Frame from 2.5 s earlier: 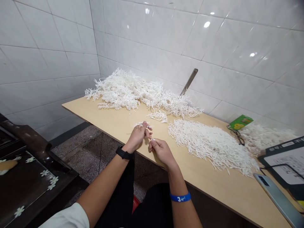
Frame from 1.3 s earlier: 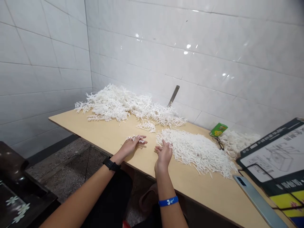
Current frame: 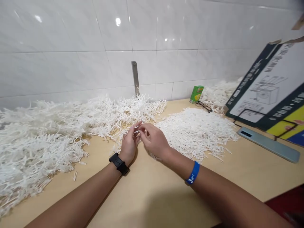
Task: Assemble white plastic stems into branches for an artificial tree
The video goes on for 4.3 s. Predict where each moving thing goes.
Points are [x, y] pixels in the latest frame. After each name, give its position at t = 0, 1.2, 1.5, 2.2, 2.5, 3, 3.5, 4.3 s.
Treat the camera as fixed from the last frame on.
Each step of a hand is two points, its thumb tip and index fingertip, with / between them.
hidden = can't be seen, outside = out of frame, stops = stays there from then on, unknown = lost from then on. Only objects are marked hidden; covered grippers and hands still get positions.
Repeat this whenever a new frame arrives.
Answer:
left hand: [134, 126]/[140, 123] [135, 125]/[142, 120] [130, 124]/[141, 126] [135, 126]/[143, 122] [133, 125]/[143, 120] [133, 125]/[149, 123] [136, 125]/[148, 125] [137, 128]/[143, 130]
right hand: [141, 133]/[137, 133] [135, 140]/[137, 140] [139, 142]/[145, 148] [136, 141]/[133, 136] [139, 138]/[132, 135] [136, 140]/[134, 136] [138, 141]/[139, 141] [142, 138]/[147, 141]

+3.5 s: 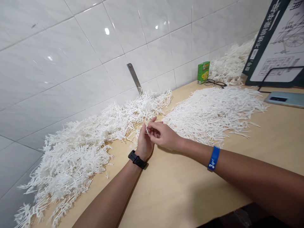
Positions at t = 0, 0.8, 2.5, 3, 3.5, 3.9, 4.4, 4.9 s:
white plastic branch with long stem: hidden hidden [130, 142] [125, 145] [97, 96] [88, 76] [170, 138] [202, 162]
left hand: [144, 122]/[157, 118] [147, 124]/[153, 125] [165, 134]/[160, 128] unknown
right hand: [150, 136]/[151, 136] [154, 132]/[159, 134] [124, 102]/[126, 86] [125, 145]/[128, 148] [77, 87]/[85, 92] [81, 75]/[86, 75] [149, 133]/[156, 131] [213, 154]/[211, 159]

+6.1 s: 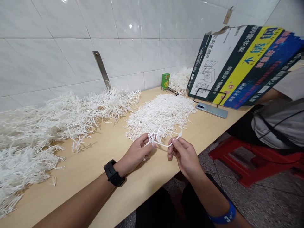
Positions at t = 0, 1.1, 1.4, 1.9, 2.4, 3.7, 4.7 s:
left hand: [159, 143]/[154, 144] [153, 136]/[152, 146] [159, 145]/[154, 146] [155, 141]/[156, 143] [158, 143]/[152, 145] [155, 139]/[151, 146] [156, 139]/[151, 145]

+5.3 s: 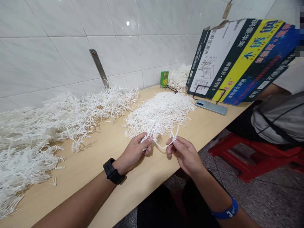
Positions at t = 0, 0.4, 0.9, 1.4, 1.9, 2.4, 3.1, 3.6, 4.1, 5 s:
white plastic branch with long stem: [153, 136] [153, 136] [154, 137] [155, 139] [154, 141] [157, 141] [160, 156] [167, 158] [108, 125] [121, 122]
left hand: [155, 138]/[150, 144] [155, 139]/[150, 145] [156, 139]/[151, 147] [153, 137]/[154, 143] [152, 136]/[155, 142] [150, 135]/[154, 140] [146, 133]/[155, 147] [162, 154]/[164, 155] [113, 118]/[117, 121] [110, 116]/[126, 122]
right hand: [174, 141]/[167, 145] [170, 142]/[168, 149] [171, 141]/[169, 148] [173, 139]/[170, 146] [174, 138]/[172, 147] [176, 137]/[175, 148] [174, 138]/[173, 148] [171, 136]/[170, 142] [135, 124]/[129, 120] [124, 115]/[126, 116]

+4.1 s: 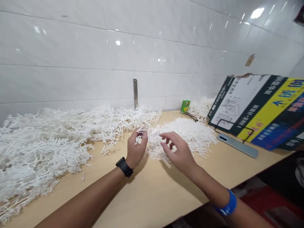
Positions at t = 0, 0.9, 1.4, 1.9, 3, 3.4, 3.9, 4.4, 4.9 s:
white plastic branch with long stem: [140, 137] [147, 137] [149, 134] [149, 133] [146, 132] [146, 138] [143, 136] [143, 139] [142, 140]
left hand: [146, 133]/[147, 136] [141, 130]/[150, 138] [147, 135]/[151, 134] [149, 135]/[148, 131] [145, 135]/[154, 135] [149, 136]/[153, 138] [149, 136]/[149, 138] [147, 134]/[151, 136] [141, 131]/[145, 134]
right hand: [163, 143]/[158, 138] [153, 132]/[152, 133] [151, 133]/[152, 137] [153, 133]/[153, 135] [150, 135]/[150, 137] [150, 141]/[151, 143] [149, 140]/[150, 144] [149, 140]/[150, 145] [154, 137]/[152, 139]

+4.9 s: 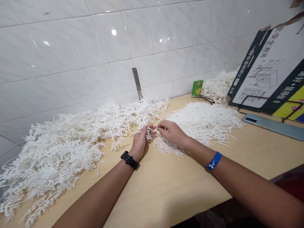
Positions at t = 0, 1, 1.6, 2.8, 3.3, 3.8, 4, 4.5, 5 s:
left hand: [146, 124]/[151, 127] [150, 126]/[158, 127] [148, 125]/[154, 123] [148, 125]/[155, 122] [151, 126]/[157, 126] [151, 126]/[158, 125] [152, 127]/[157, 124] [149, 125]/[156, 125] [143, 124]/[148, 126]
right hand: [161, 129]/[159, 131] [157, 134]/[159, 138] [164, 128]/[158, 127] [158, 130]/[154, 130] [156, 136]/[158, 139] [156, 134]/[157, 139] [155, 133]/[155, 136] [155, 135]/[154, 139] [158, 135]/[157, 140]

